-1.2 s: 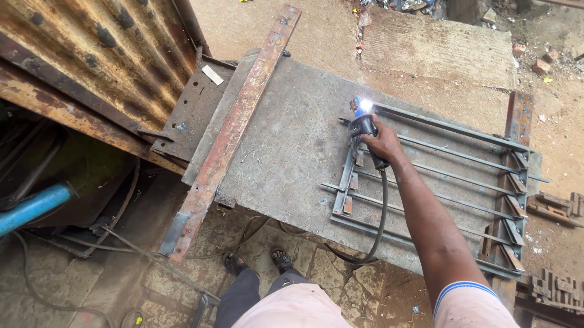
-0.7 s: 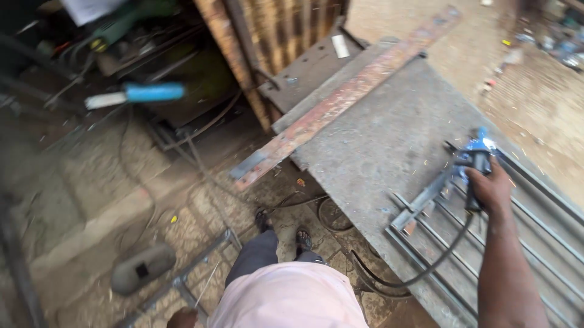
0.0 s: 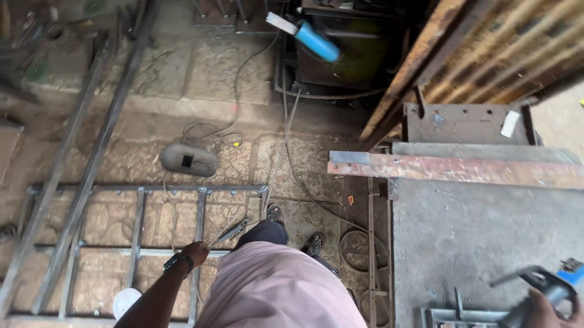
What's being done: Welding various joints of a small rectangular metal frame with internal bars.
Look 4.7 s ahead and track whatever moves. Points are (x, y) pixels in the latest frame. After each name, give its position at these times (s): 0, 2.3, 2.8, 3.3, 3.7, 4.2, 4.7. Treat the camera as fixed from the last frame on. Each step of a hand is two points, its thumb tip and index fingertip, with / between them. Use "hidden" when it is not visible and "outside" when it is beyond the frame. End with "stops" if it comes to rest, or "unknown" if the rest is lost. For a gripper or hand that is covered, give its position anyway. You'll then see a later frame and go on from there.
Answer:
black and blue electrode holder: (546, 293) hidden hidden (468, 205) stops
long thin welding rod: (212, 242) hidden hidden (217, 104) (287, 42) (320, 83) (339, 160)
small gray metal hinge: hidden hidden hidden outside (317, 44) (350, 92) (366, 168)
right hand: (529, 291)/(553, 289) outside (355, 7)/(363, 8) (344, 2)/outside (328, 43)/(329, 32) (421, 109)/(463, 66) outside

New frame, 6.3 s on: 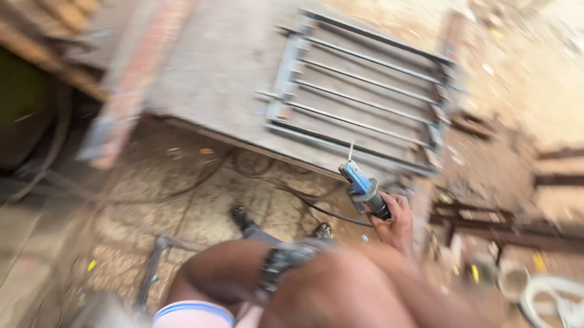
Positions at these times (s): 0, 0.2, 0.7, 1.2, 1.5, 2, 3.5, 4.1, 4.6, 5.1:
black and blue electrode holder: (367, 193) (459, 230) (579, 307) outside (555, 154) (522, 160) (512, 158) (508, 158) stops
long thin welding rod: hidden (477, 223) (427, 233) (459, 185) (445, 178) (456, 182) (452, 177) stops
small gray metal hinge: hidden hidden (436, 215) (463, 170) (442, 162) (453, 167) (447, 163) stops
right hand: (371, 220)/(379, 196) (440, 253)/(458, 229) (579, 312)/(568, 294) outside (554, 169)/(537, 140) (529, 174)/(511, 142) (521, 177)/(501, 140) (519, 177)/(497, 140) stops

